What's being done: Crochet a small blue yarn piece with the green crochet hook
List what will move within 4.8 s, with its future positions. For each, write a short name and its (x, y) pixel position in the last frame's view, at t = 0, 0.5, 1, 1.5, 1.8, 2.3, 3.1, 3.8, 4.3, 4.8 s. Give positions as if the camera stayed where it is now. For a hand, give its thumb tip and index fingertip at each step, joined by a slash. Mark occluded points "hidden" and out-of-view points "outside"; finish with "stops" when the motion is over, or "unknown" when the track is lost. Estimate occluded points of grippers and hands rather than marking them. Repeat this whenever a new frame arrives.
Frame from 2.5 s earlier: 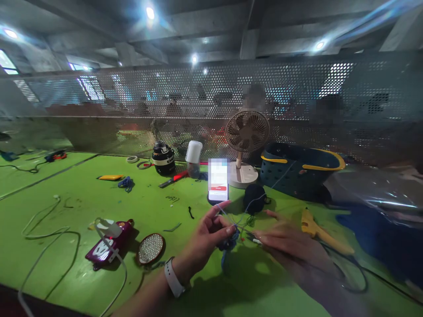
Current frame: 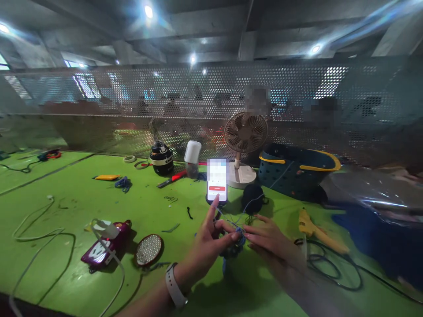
green crochet hook: (254, 241) (255, 241) (261, 244) (257, 237) (257, 235) (264, 239) (265, 237) (266, 235) (265, 227) (266, 234)
left hand: (240, 234)/(215, 197) (241, 235)/(218, 197) (238, 232)/(218, 197) (234, 229)/(214, 196) (234, 227)/(218, 195) (234, 227)/(218, 195) (233, 226)/(219, 196) (233, 227)/(219, 196) (235, 227)/(223, 199) (241, 235)/(229, 206)
right hand: (249, 245)/(241, 241) (253, 245)/(246, 240) (255, 242)/(251, 240) (262, 244)/(253, 243) (267, 247)/(254, 243) (265, 243)/(257, 240) (268, 242)/(262, 239) (265, 237)/(261, 235) (261, 226)/(259, 224) (255, 233)/(252, 230)

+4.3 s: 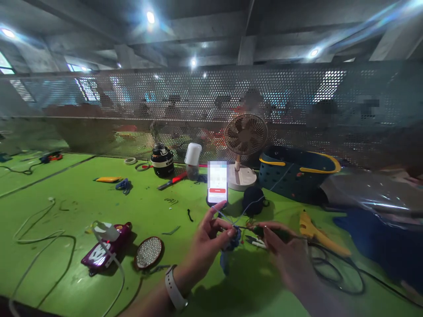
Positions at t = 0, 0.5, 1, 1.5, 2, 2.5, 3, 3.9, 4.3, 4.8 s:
green crochet hook: (266, 230) (267, 237) (251, 241) (257, 241) (262, 232) (255, 238) (268, 241) (269, 245) (249, 242) (252, 245)
small blue crocheted yarn piece: (231, 242) (240, 247) (236, 251) (229, 251) (231, 249) (240, 256) (230, 254) (225, 262) (227, 249) (227, 255)
left hand: (236, 230)/(224, 202) (241, 237)/(229, 209) (241, 234)/(223, 204) (233, 236)/(233, 209) (238, 239)/(234, 208) (245, 248)/(236, 213) (236, 248)/(239, 214) (227, 256)/(240, 221) (235, 243)/(235, 209) (232, 250)/(237, 212)
right hand: (261, 228)/(260, 226) (255, 235)/(253, 233) (250, 245)/(242, 240) (261, 251)/(253, 245) (259, 227)/(257, 227) (252, 248)/(244, 239) (264, 239)/(257, 238) (262, 239)/(257, 245) (250, 251)/(239, 249) (255, 260)/(247, 257)

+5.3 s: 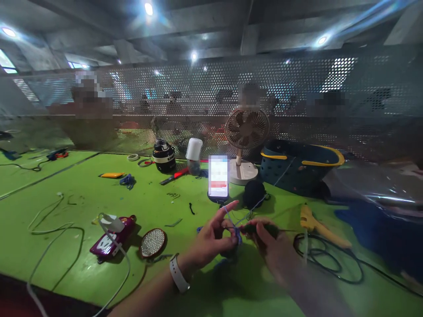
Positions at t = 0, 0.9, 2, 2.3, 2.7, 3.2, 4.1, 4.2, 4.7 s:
green crochet hook: (262, 229) (248, 230) (269, 233) (273, 230) (262, 225) (253, 231) (265, 231) (253, 228) (270, 233)
small blue crocheted yarn piece: (231, 244) (234, 246) (229, 242) (230, 243) (240, 236) (239, 245) (239, 240) (238, 244) (237, 244)
left hand: (239, 242)/(236, 202) (242, 233)/(231, 201) (237, 231)/(235, 205) (238, 231)/(236, 205) (243, 233)/(235, 204) (241, 238)/(239, 209) (244, 234)/(226, 196) (245, 236)/(227, 198) (243, 246)/(243, 211)
right hand: (257, 223)/(253, 224) (248, 239)/(240, 235) (269, 234)/(265, 232) (269, 226)/(268, 226) (258, 219)/(253, 221) (255, 240)/(248, 235) (253, 225)/(249, 224) (249, 234)/(244, 228) (266, 234)/(259, 231)

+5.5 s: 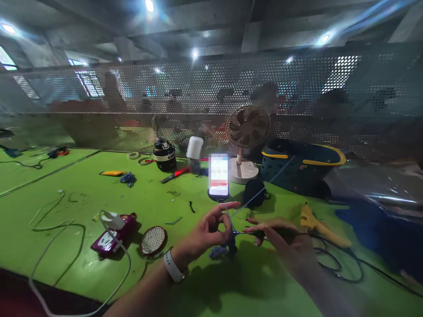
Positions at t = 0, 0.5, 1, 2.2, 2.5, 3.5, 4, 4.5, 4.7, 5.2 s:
green crochet hook: (271, 232) (246, 237) (262, 224) (269, 244) (265, 237) (247, 244) (239, 248) (247, 237) (245, 227) (259, 230)
small blue crocheted yarn piece: (227, 245) (236, 251) (236, 245) (233, 252) (234, 242) (227, 249) (224, 247) (226, 241) (226, 229) (233, 231)
left hand: (234, 239)/(237, 204) (240, 244)/(241, 209) (239, 245)/(245, 215) (241, 240)/(228, 194) (244, 221)/(228, 187) (232, 241)/(239, 202) (235, 223)/(230, 193) (235, 220)/(227, 188) (233, 210)/(221, 186) (241, 223)/(222, 190)
right hand: (262, 227)/(256, 229) (245, 246)/(237, 246) (259, 219)/(258, 222) (257, 240)/(253, 237) (254, 235)/(248, 228) unknown

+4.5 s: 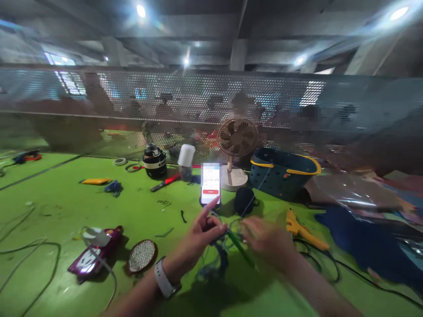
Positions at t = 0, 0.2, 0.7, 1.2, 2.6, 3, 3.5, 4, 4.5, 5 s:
green crochet hook: (239, 247) (236, 236) (250, 239) (247, 240) (253, 232) (248, 236) (255, 236) (257, 234) stops
small blue crocheted yarn piece: (219, 253) (219, 239) (226, 241) (231, 246) (227, 244) (234, 242) (226, 249) (229, 243) (234, 244) (225, 245)
left hand: (227, 231)/(219, 197) (225, 221)/(213, 195) (234, 233)/(214, 200) (234, 242)/(230, 212) (236, 245)/(228, 208) (239, 241)/(227, 211) (228, 243)/(232, 219) (235, 244)/(221, 207) (235, 244)/(227, 211) (230, 247)/(228, 209)

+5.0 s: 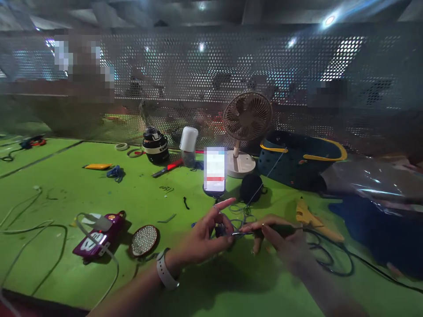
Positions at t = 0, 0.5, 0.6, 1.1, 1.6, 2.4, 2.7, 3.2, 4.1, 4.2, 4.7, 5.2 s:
green crochet hook: (270, 231) (253, 229) (248, 228) (271, 225) (266, 235) (264, 233) (273, 224) (273, 225) (275, 223) (274, 222) (271, 223) (277, 221)
small blue crocheted yarn piece: (229, 238) (232, 233) (234, 244) (229, 246) (235, 238) (233, 241) stops
left hand: (236, 240)/(233, 199) (238, 233)/(228, 196) (237, 238)/(231, 201) (231, 244)/(240, 212) (241, 237)/(237, 208) (236, 232)/(234, 207) (237, 235)/(237, 211) (236, 235)/(236, 209) (236, 239)/(238, 214) (236, 239)/(238, 212) (239, 238)/(234, 206) (239, 239)/(234, 207)

